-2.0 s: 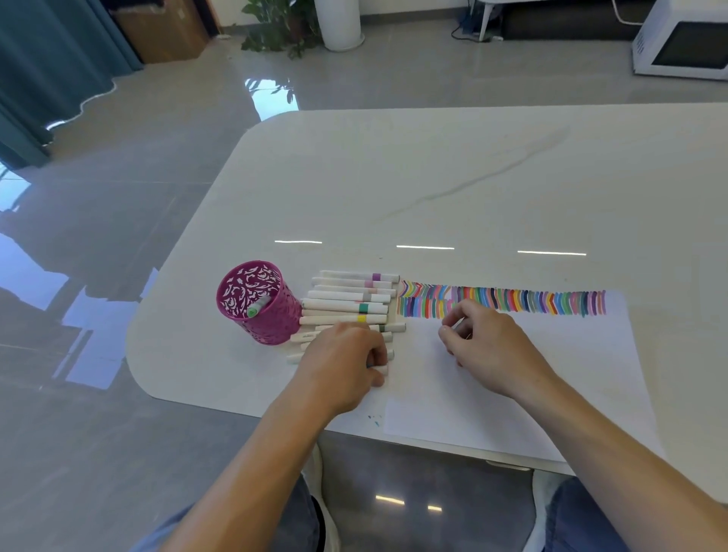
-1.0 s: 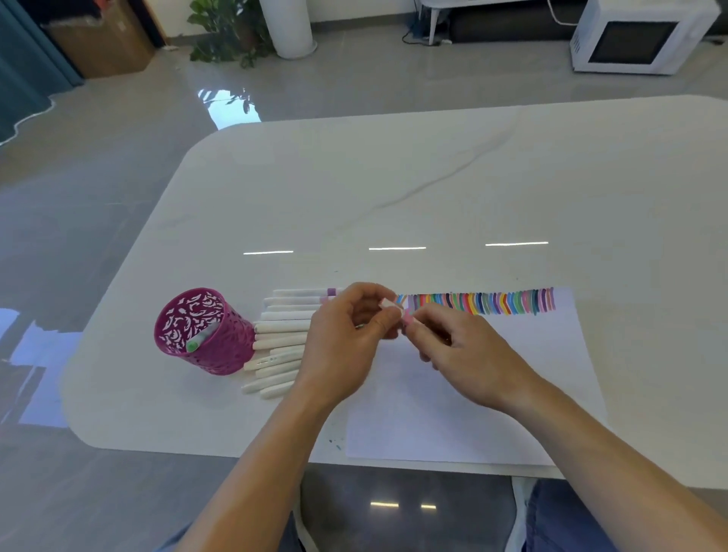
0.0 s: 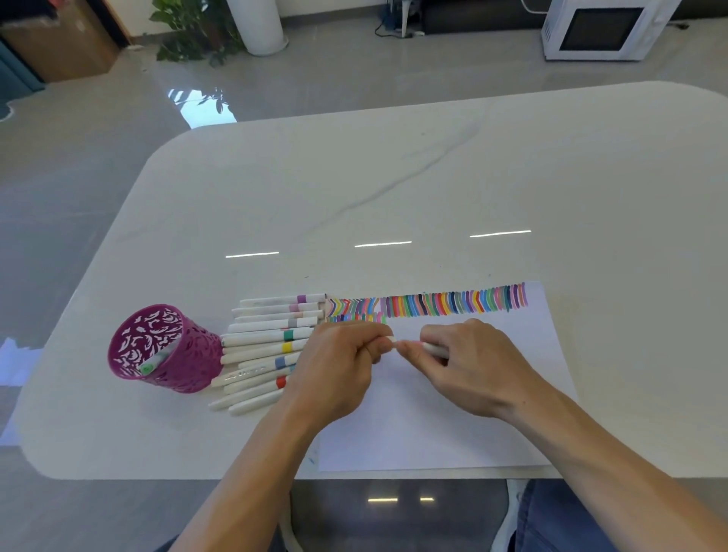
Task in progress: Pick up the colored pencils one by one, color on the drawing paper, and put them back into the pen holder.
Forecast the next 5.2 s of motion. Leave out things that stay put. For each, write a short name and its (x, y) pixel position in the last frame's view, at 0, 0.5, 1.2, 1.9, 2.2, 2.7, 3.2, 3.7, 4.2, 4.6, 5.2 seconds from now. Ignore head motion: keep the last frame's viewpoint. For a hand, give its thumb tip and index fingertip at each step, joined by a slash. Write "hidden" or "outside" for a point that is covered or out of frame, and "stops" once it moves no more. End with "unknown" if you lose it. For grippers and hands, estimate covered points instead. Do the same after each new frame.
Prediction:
white marker with pink band: (425, 348) (426, 313) (431, 325) (430, 332) (432, 334) (435, 334) (439, 302) (432, 289) (411, 303) (409, 310) (358, 296)
left hand: (383, 333)/(392, 345) (379, 350)/(383, 343) (382, 364)/(387, 354) (382, 365)/(384, 355) (384, 364)/(385, 354) (382, 363)/(385, 353) (370, 339)/(376, 329) (357, 316)/(369, 306) (366, 325)/(377, 318) (366, 330)/(374, 318) (318, 293)/(325, 284)
right hand: (401, 341)/(445, 367) (421, 305)/(405, 293) (409, 308)/(394, 320) (403, 326)/(421, 332) (405, 329)/(423, 335) (408, 331)/(424, 336) (416, 299)/(422, 296) (430, 279)/(424, 291) (406, 293)/(403, 309) (403, 303)/(399, 316) (388, 300)/(389, 318)

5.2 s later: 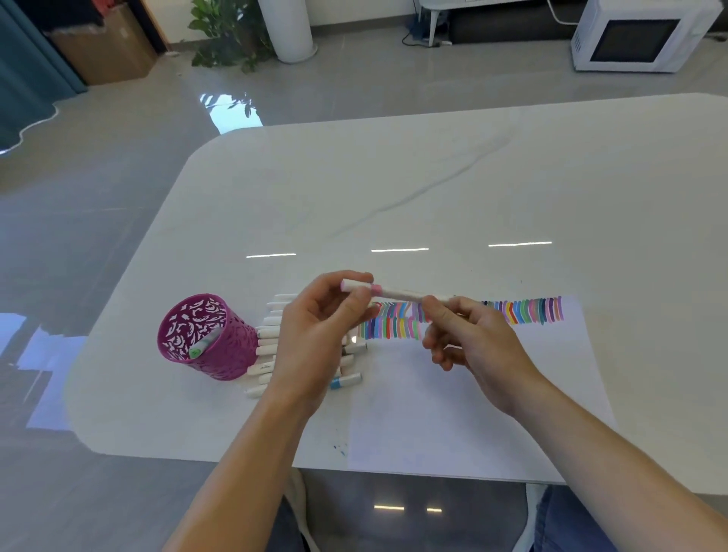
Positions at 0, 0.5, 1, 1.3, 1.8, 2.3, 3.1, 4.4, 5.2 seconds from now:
white marker with pink band: (396, 294) (238, 269) (214, 293) (214, 302) (214, 317) (214, 333) stops
white marker with bright blue band: (331, 385) (331, 385) (331, 385) (331, 385) (331, 385) (350, 381) (400, 332) (438, 349) (463, 323)
left hand: (360, 288)/(366, 280) (226, 272)/(235, 246) (215, 294)/(216, 275) (215, 306)/(224, 296) (295, 315)/(297, 303) (355, 374)/(358, 362) (395, 304)/(406, 278) (409, 338)/(418, 339) (405, 335)/(411, 332)
right hand: (425, 298)/(424, 317) (415, 325)/(417, 339) (418, 323)/(418, 334) (416, 322)/(417, 333) (420, 322)/(420, 332) (424, 322)/(424, 329) (418, 313)/(413, 324) (418, 348)/(452, 366) (444, 318)/(481, 346)

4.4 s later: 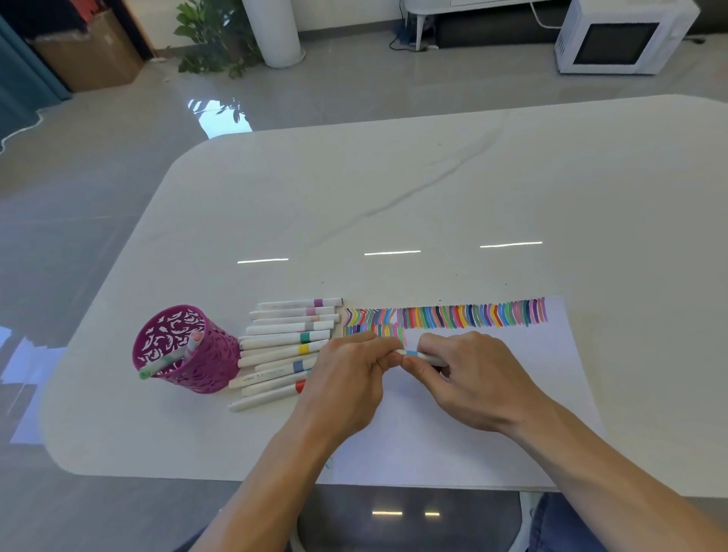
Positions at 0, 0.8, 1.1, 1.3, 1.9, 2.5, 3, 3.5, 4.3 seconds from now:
white marker with bright blue band: (421, 356) (446, 329) (440, 307) (435, 330) (450, 338) (447, 339) (450, 341) (454, 303) (430, 307)
left hand: (392, 346)/(401, 346) (388, 343)/(395, 339) (395, 365)/(401, 356) (393, 366)/(398, 358) (391, 367)/(398, 356) (392, 366)/(398, 355) (391, 367)/(399, 356) (386, 344)/(391, 333) (378, 327)/(396, 318)
right hand: (401, 356)/(436, 373) (427, 324)/(465, 352) (442, 309)/(421, 291) (448, 320)/(419, 309) (428, 329)/(439, 331) (427, 333)/(443, 339) (429, 340)/(447, 345) (432, 302)/(434, 298) (426, 299)/(422, 310)

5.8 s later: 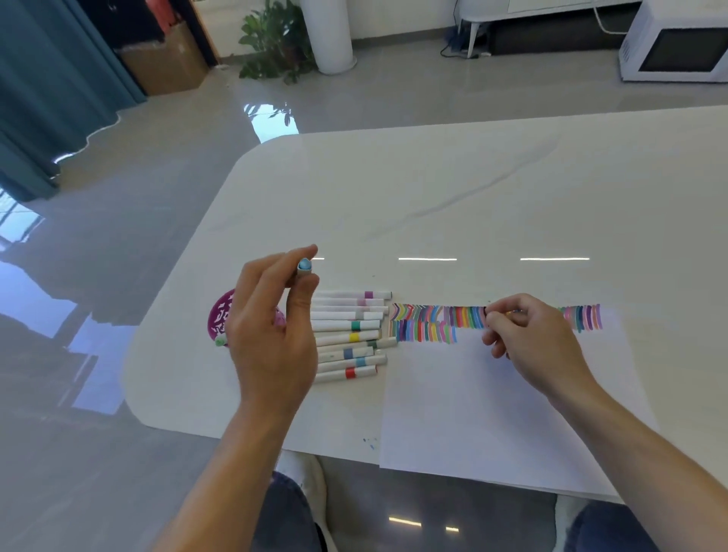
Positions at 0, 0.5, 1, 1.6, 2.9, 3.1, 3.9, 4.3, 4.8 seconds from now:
white marker with bright blue band: (304, 269) (259, 282) (266, 303) stops
white marker with red band: (336, 374) (336, 374) (336, 374) (371, 361) (447, 349) (459, 329) (493, 351) (506, 323) (493, 343)
left hand: (304, 271)/(307, 248) (263, 283)/(270, 265) (283, 302)/(271, 281) (376, 361)/(374, 355) (421, 310)/(428, 294) (436, 312)/(436, 300) (458, 339)/(468, 343) (426, 336)/(435, 329) (452, 358)/(458, 353)
right hand: (492, 314)/(487, 314) (491, 318)/(483, 320) (490, 322)/(482, 323) (494, 323)/(485, 322) (455, 316)/(445, 327) (453, 329)/(446, 329) (468, 352)/(490, 364) (497, 317)/(500, 347) (505, 325)/(474, 310)

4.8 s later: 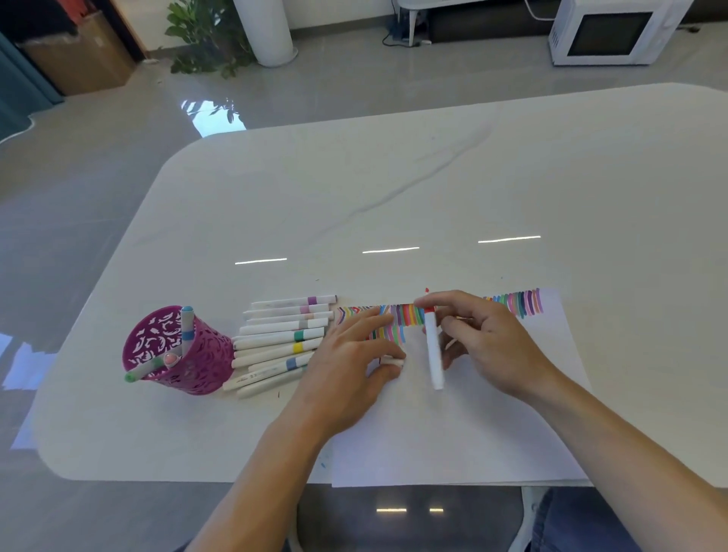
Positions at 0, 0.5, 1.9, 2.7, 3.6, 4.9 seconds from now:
white marker with red band: (433, 344) (463, 327) (451, 339) (455, 317) (435, 309) (325, 306)
left hand: (399, 361)/(406, 354) (399, 362)/(408, 355) (398, 364)/(408, 353) (384, 333)/(392, 320) (385, 328)/(391, 319) (310, 287)/(315, 277)
right hand: (449, 321)/(416, 309) (432, 314)/(424, 318) (422, 340)/(438, 346) (428, 313)/(433, 311) (425, 310)/(413, 313) (426, 323)/(418, 323)

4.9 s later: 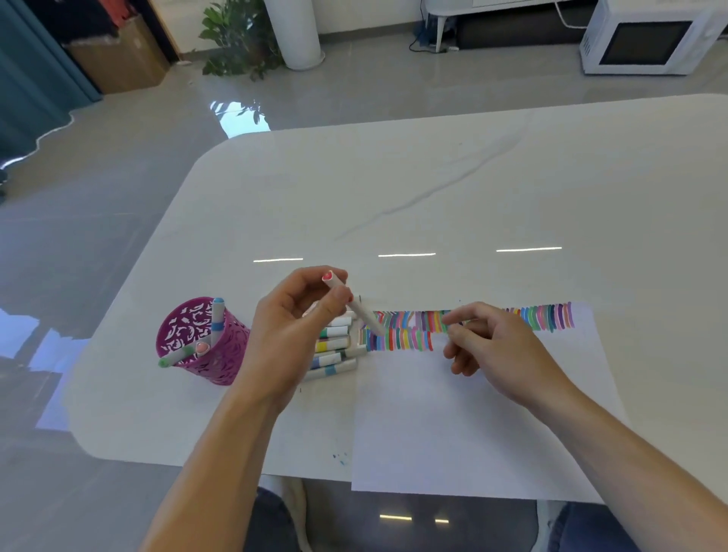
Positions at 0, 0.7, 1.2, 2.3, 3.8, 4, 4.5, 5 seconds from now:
white marker with red band: (354, 304) (203, 262) (212, 305) (217, 323) stops
white marker with gray-blue band: (322, 372) (322, 372) (322, 372) (322, 372) (349, 370) (353, 368) (384, 321) (457, 331)
left hand: (341, 284)/(345, 276) (198, 264)/(200, 235) (214, 307)/(212, 292) (338, 368)/(334, 351) (355, 358)/(369, 352) (362, 360)/(372, 350) (386, 292)/(397, 274) (418, 327)/(429, 323)
right hand: (452, 327)/(443, 327) (447, 339)/(441, 347) (448, 339)/(442, 347) (445, 337)/(441, 345) (449, 336)/(442, 344) (449, 335)/(442, 343) (436, 323)/(431, 328) (439, 338)/(447, 351)

